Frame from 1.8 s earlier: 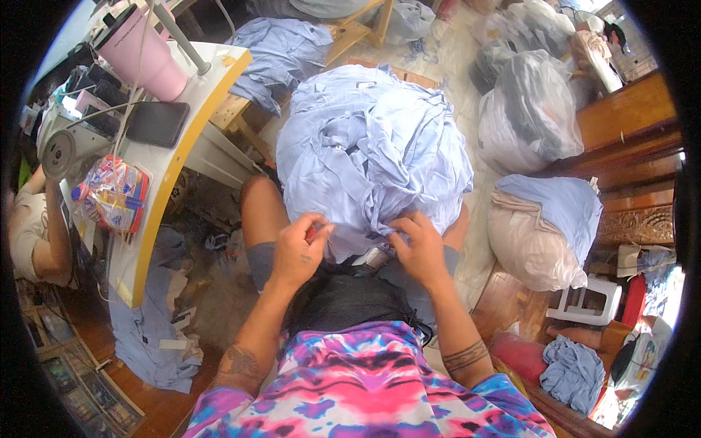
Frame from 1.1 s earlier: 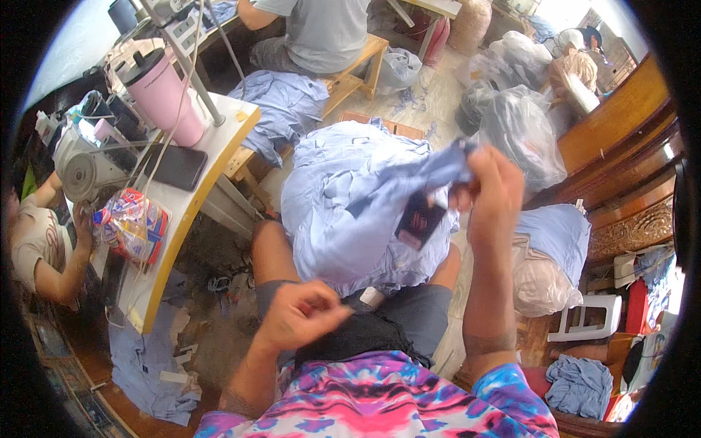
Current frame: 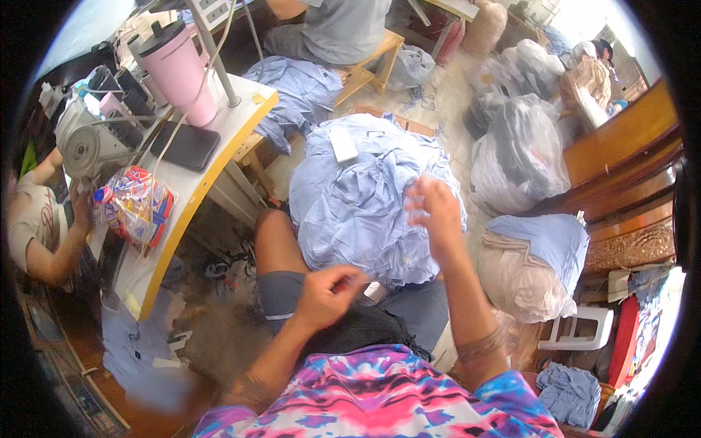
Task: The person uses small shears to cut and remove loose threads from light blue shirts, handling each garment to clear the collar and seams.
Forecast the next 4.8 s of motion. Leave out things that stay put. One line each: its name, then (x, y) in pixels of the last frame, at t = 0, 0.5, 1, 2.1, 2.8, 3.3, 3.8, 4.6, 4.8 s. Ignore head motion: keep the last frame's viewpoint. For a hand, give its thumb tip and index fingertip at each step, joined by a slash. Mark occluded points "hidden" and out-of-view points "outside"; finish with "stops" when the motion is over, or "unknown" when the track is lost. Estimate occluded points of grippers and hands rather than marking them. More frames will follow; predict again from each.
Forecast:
small red-handled thread shears: (341, 285) (338, 213) (339, 263) (404, 274) (374, 261) stops
light blue shirt with hang tag: (367, 203) (383, 209) (402, 219) (435, 203) (414, 210) (409, 212) (405, 209) stops
left hand: (357, 280)/(355, 274) (346, 214)/(345, 206) (352, 261)/(350, 253) (426, 269)/(421, 263) (401, 265)/(397, 256) (395, 269)/(397, 265) (396, 266)/(396, 261) stops
right hand: (428, 178)/(411, 185) (428, 211)/(418, 218) (461, 195)/(454, 204) (466, 161)/(463, 164) (406, 273)/(410, 259) (410, 267)/(412, 260) (410, 267)/(411, 258) (414, 261)/(418, 255) (413, 264)/(416, 254)

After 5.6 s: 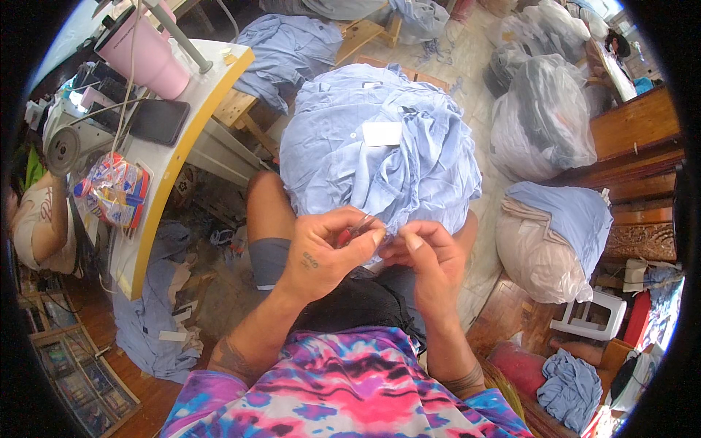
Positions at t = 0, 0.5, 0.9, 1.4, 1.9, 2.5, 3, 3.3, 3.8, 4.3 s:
small red-handled thread shears: (352, 232) (342, 232) (340, 229) (331, 236) (348, 246) (343, 241) (336, 243) (308, 230) (318, 215) (313, 216)
light blue shirt with hang tag: (392, 173) (390, 173) (388, 173) (382, 176) (374, 180) (371, 179) (370, 179) (369, 180) (370, 181) (376, 179)
thin light blue fabric strip: (391, 237) (384, 237) (375, 242) (372, 234) (362, 236) (352, 228) (347, 227) (349, 230) (359, 229) (363, 221)
left hand: (378, 237)/(380, 234) (371, 242)/(370, 239) (361, 234)/(364, 237) (330, 250)/(349, 237) (338, 256)/(359, 246) (335, 255)/(349, 248) (330, 253)/(341, 246) (336, 239)/(339, 226) (336, 223)/(344, 230) (337, 224)/(340, 228)
right hand: (405, 237)/(402, 227) (397, 236)/(388, 236) (388, 240)/(379, 240) (383, 231)/(372, 234) (374, 230)/(363, 233) (365, 231)/(355, 233) (360, 232)/(354, 233) (360, 233)/(355, 235) (381, 231)/(375, 231) (384, 228)/(385, 227)

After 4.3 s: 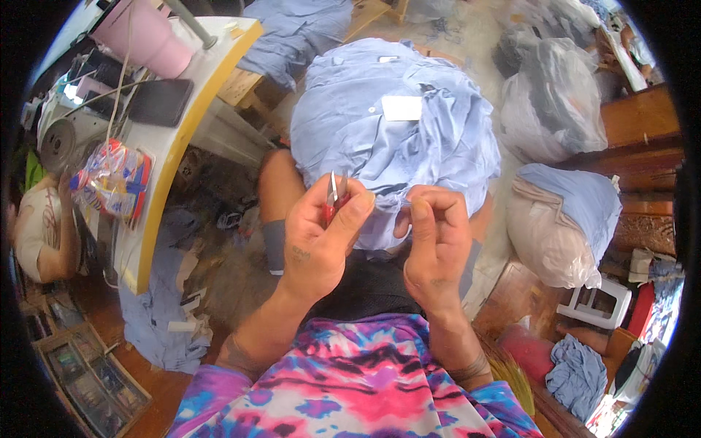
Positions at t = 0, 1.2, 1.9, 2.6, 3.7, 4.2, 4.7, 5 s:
small red-handled thread shears: (335, 197) (327, 189) (285, 158) (236, 164) (338, 187) (306, 162) (258, 139) (247, 137)
thin light blue fabric strip: (390, 201) (397, 213) (394, 200) (410, 185) (412, 204) (413, 195) (412, 175) (412, 172)
left hand: (363, 205)/(364, 210) (343, 187)/(349, 196) (301, 155)/(311, 166) (252, 162)/(257, 168) (365, 191)/(368, 216) (313, 149)/(312, 183) (266, 125)/(273, 163) (266, 124)/(271, 165)
right hand: (411, 209)/(412, 208) (465, 195)/(450, 206) (493, 188)/(480, 201) (535, 181)/(528, 186) (473, 173)/(458, 189) (500, 168)/(492, 184) (533, 154)/(525, 170) (531, 155)/(522, 166)

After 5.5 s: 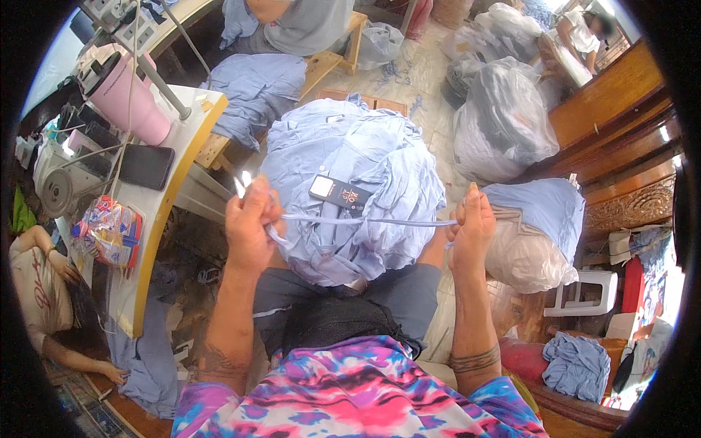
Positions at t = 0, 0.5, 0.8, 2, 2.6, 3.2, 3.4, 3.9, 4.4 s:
small red-handled thread shears: (242, 187) (321, 209) (309, 197) (262, 153) (330, 217) (218, 165) (219, 165) (239, 155) (269, 168)
light blue shirt with hang tag: (359, 204) (366, 200) (369, 197) (374, 204) (377, 197) (369, 202) (369, 204) (366, 203) (372, 204)
thin light blue fabric strip: (365, 220) (342, 258) (367, 244) (370, 209) (379, 218) (363, 204) (360, 207) (347, 209) (342, 216)
left hand: (258, 176)/(259, 209) (338, 208)/(334, 240) (362, 275)/(343, 294) (301, 164)/(292, 192) (336, 199)/(319, 225) (254, 158)/(250, 188) (236, 150)/(237, 179) (256, 144)/(252, 176) (284, 165)/(278, 200)
right hand: (475, 189)/(466, 204) (384, 247)/(403, 229) (358, 251)/(373, 241) (412, 229)/(419, 260) (423, 197)/(409, 235) (480, 190)/(469, 222) (494, 187)/(482, 220) (441, 200)/(461, 207) (356, 223)/(374, 221)

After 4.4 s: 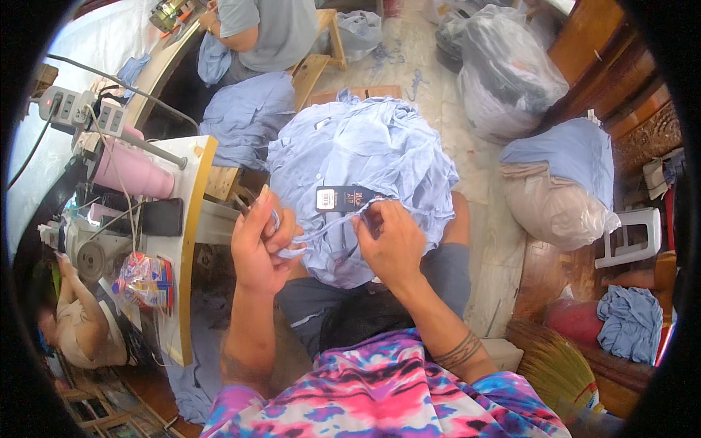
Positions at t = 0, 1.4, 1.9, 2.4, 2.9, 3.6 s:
small red-handled thread shears: (246, 200) (347, 243) (350, 228) (373, 259) (369, 258) (341, 246)
light blue shirt with hang tag: (361, 203) (370, 194) (362, 185) (358, 208) (355, 215) (346, 203)
thin light blue fabric strip: (334, 222) (382, 239) (384, 234) (417, 235) (421, 246) (377, 242)
left hand: (258, 194)/(262, 226) (365, 239)/(365, 232) (374, 230)/(373, 216) (402, 254)/(398, 245) (400, 265)/(400, 256) (365, 242)/(371, 243)
right hand: (357, 223)/(375, 217) (392, 245)/(397, 239) (384, 246)/(385, 230) (432, 245)/(418, 241) (443, 238)/(432, 234) (389, 250)/(395, 227)

